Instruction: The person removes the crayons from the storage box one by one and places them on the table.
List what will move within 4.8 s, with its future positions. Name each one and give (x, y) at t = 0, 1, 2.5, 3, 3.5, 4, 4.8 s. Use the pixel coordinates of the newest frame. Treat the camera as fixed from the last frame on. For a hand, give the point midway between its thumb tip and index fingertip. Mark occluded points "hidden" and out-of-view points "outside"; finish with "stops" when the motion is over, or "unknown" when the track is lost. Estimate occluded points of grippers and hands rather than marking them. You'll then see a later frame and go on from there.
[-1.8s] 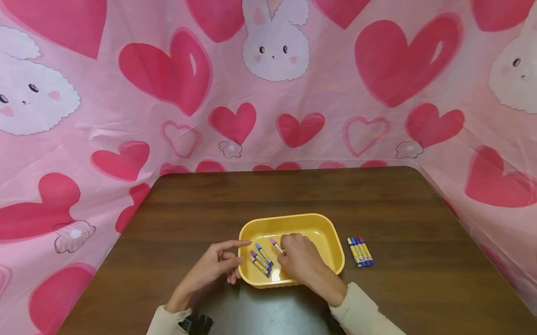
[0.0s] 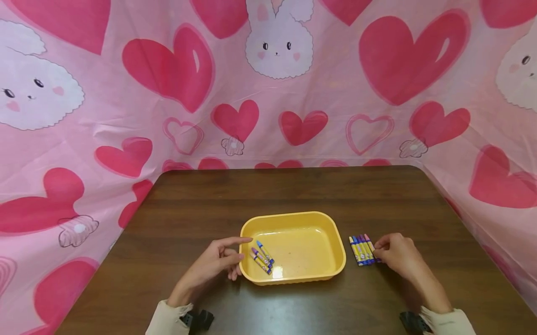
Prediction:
light blue crayon: (265, 251) (265, 251) (265, 251) (261, 252) (262, 254) (268, 246) (299, 236)
right hand: (378, 254) (368, 241) (273, 249) (267, 260) (270, 263) (278, 255) (306, 248)

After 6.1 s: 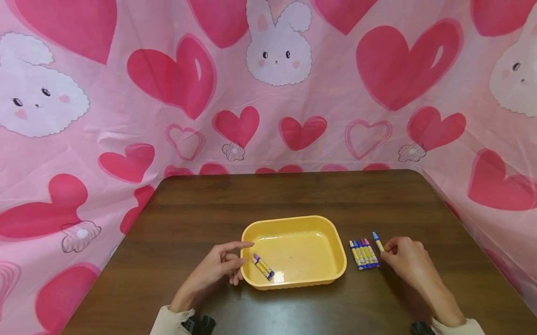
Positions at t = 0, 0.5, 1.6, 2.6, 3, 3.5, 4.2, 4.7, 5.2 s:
purple crayon: (263, 264) (263, 264) (263, 264) (263, 264) (261, 263) (260, 263) (265, 261) (291, 245) (332, 231)
right hand: (388, 256) (382, 260) (351, 237) (270, 258) (269, 267) (262, 268) (267, 265) (294, 251) (335, 237)

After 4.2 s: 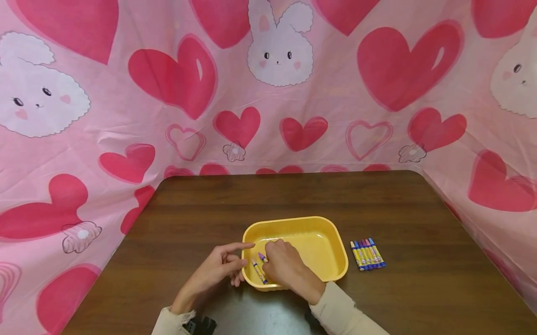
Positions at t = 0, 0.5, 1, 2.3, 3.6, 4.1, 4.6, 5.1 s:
purple crayon: (266, 262) (293, 246) (334, 232) (382, 252) stops
white crayon: (259, 272) (259, 272) (259, 272) (259, 272) (259, 272) (259, 272) (258, 270) (280, 255)
right hand: (268, 266) (296, 252) (337, 238) (387, 255) (329, 238) (274, 265) (262, 274) (285, 259)

